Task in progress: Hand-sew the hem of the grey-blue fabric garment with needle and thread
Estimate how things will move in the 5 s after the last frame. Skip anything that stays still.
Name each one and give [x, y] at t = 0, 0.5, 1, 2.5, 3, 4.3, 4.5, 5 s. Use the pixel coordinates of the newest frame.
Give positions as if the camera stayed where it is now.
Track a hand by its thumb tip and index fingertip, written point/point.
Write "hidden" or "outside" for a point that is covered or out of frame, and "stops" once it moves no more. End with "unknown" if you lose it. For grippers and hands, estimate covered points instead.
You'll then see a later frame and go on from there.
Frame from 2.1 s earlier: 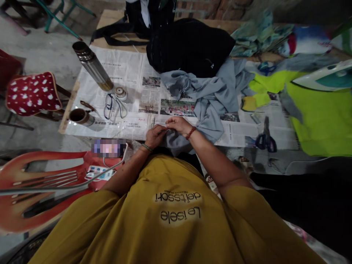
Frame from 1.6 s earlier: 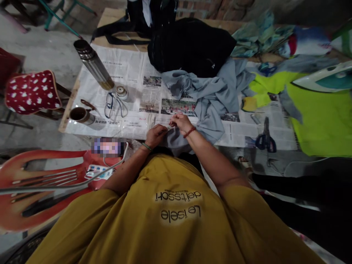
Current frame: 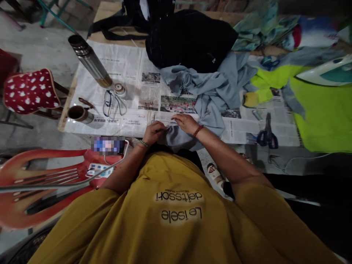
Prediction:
grey-blue fabric garment: [205, 100] [204, 99] [223, 84] [204, 98] [205, 99] [208, 96] stops
sewing needle with thread: [171, 120] [177, 112] hidden [178, 139] [174, 136] [177, 133] [178, 131] [190, 127]
left hand: [164, 129]/[165, 130] [164, 128]/[166, 124] [169, 102]/[174, 99] [170, 140]/[173, 140] [170, 139]/[173, 140] [175, 133]/[175, 133] [175, 134]/[175, 134] [174, 131]/[173, 132]
right hand: [173, 120]/[170, 121] [178, 115]/[174, 113] [196, 90]/[187, 86] [182, 140]/[177, 139] [179, 139]/[173, 136] [178, 130]/[180, 136] [178, 130]/[180, 134] [189, 127]/[185, 128]

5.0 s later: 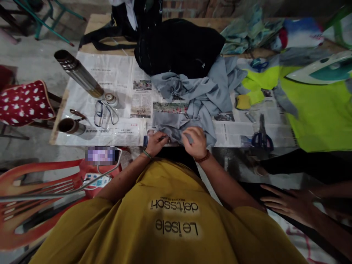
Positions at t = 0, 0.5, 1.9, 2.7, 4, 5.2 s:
sewing needle with thread: [182, 133] [170, 138] [198, 98] [169, 145] [168, 141] [170, 141]
right hand: [180, 134]/[178, 134] [170, 138]/[169, 139] [207, 91]/[208, 94] [171, 145]/[169, 146] [168, 142]/[168, 147] [172, 144]/[169, 146]

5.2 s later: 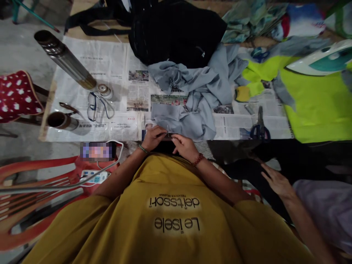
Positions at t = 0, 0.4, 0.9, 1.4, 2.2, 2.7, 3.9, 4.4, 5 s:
sewing needle with thread: [169, 135] [173, 125] [168, 129] [168, 121] [189, 83] [168, 108] [166, 126] [166, 124] [168, 124]
right hand: [172, 139]/[169, 140] [175, 124]/[173, 129] [168, 127]/[166, 128] [166, 118]/[169, 120] [193, 79]/[190, 82] [171, 110]/[166, 110] [171, 126]/[165, 128] [164, 121]/[168, 123] [167, 123]/[169, 128]

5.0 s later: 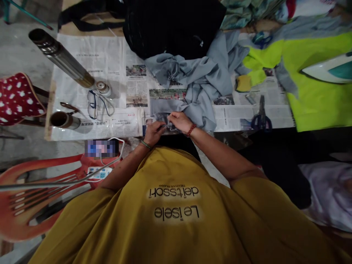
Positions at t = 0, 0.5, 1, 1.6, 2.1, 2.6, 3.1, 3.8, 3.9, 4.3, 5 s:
grey-blue fabric garment: [196, 84] [195, 84] [195, 85] [195, 86] [194, 86] [193, 85] [193, 81] [197, 82] [200, 82] [200, 87] [204, 81]
sewing needle with thread: [168, 118] [181, 112] [168, 126] [165, 122] [162, 123] [168, 104] [172, 87] [168, 83] [174, 71] hidden hidden
left hand: [165, 127]/[166, 125] [163, 124]/[164, 123] [166, 126]/[165, 126] [163, 123]/[165, 123] [162, 123]/[163, 123] [164, 122]/[166, 121] [163, 123]/[164, 118] [163, 123]/[163, 119] [163, 123]/[163, 118] [163, 123]/[162, 119] [168, 125]/[166, 126]
right hand: [167, 118]/[169, 123] [176, 115]/[173, 118] [171, 128]/[168, 126] [166, 123]/[162, 124] [162, 124]/[159, 126] [162, 104]/[163, 103] [171, 92]/[171, 93] [167, 84]/[164, 83] [171, 80]/[169, 73] [235, 108]/[225, 113] [231, 99]/[231, 107]

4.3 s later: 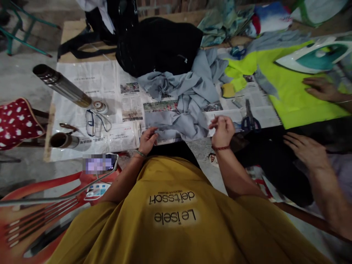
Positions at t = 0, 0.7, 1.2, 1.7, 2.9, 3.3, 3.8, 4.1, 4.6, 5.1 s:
grey-blue fabric garment: [188, 98] [196, 92] [194, 60] [188, 99] stops
left hand: [158, 133]/[158, 129] [164, 135]/[161, 136] [139, 78]/[137, 76] [155, 140]/[155, 140] [149, 130]/[148, 131] [134, 127]/[136, 127] [142, 125]/[143, 127] [133, 123]/[133, 125] [129, 122]/[129, 128] [169, 147]/[169, 146]
right hand: [222, 115]/[214, 119] [217, 106]/[219, 114] [247, 35]/[253, 56] [212, 128]/[214, 130] [173, 145]/[173, 134] [174, 145]/[172, 134] [174, 145]/[172, 134] [174, 145]/[172, 133] [174, 144]/[173, 134] [169, 137]/[163, 139]

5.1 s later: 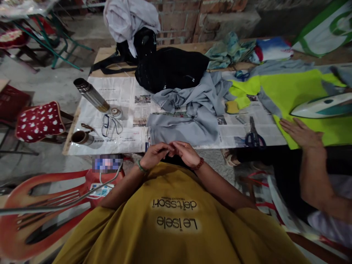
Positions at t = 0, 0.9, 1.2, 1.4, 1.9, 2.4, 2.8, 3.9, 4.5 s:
left hand: [171, 152]/[171, 151] [157, 148]/[163, 142] [171, 142]/[171, 141] [170, 141]/[167, 145] [147, 140]/[150, 140] [144, 154]/[144, 157] [142, 154]/[143, 155] [150, 144]/[147, 148] [143, 137]/[141, 143]
right hand: [172, 143]/[166, 145] [182, 139]/[176, 138] [174, 140]/[164, 138] [168, 141]/[158, 140] [155, 154]/[153, 144] [154, 152]/[152, 151] [163, 151]/[160, 145] [175, 145]/[172, 144] [176, 142]/[171, 141]

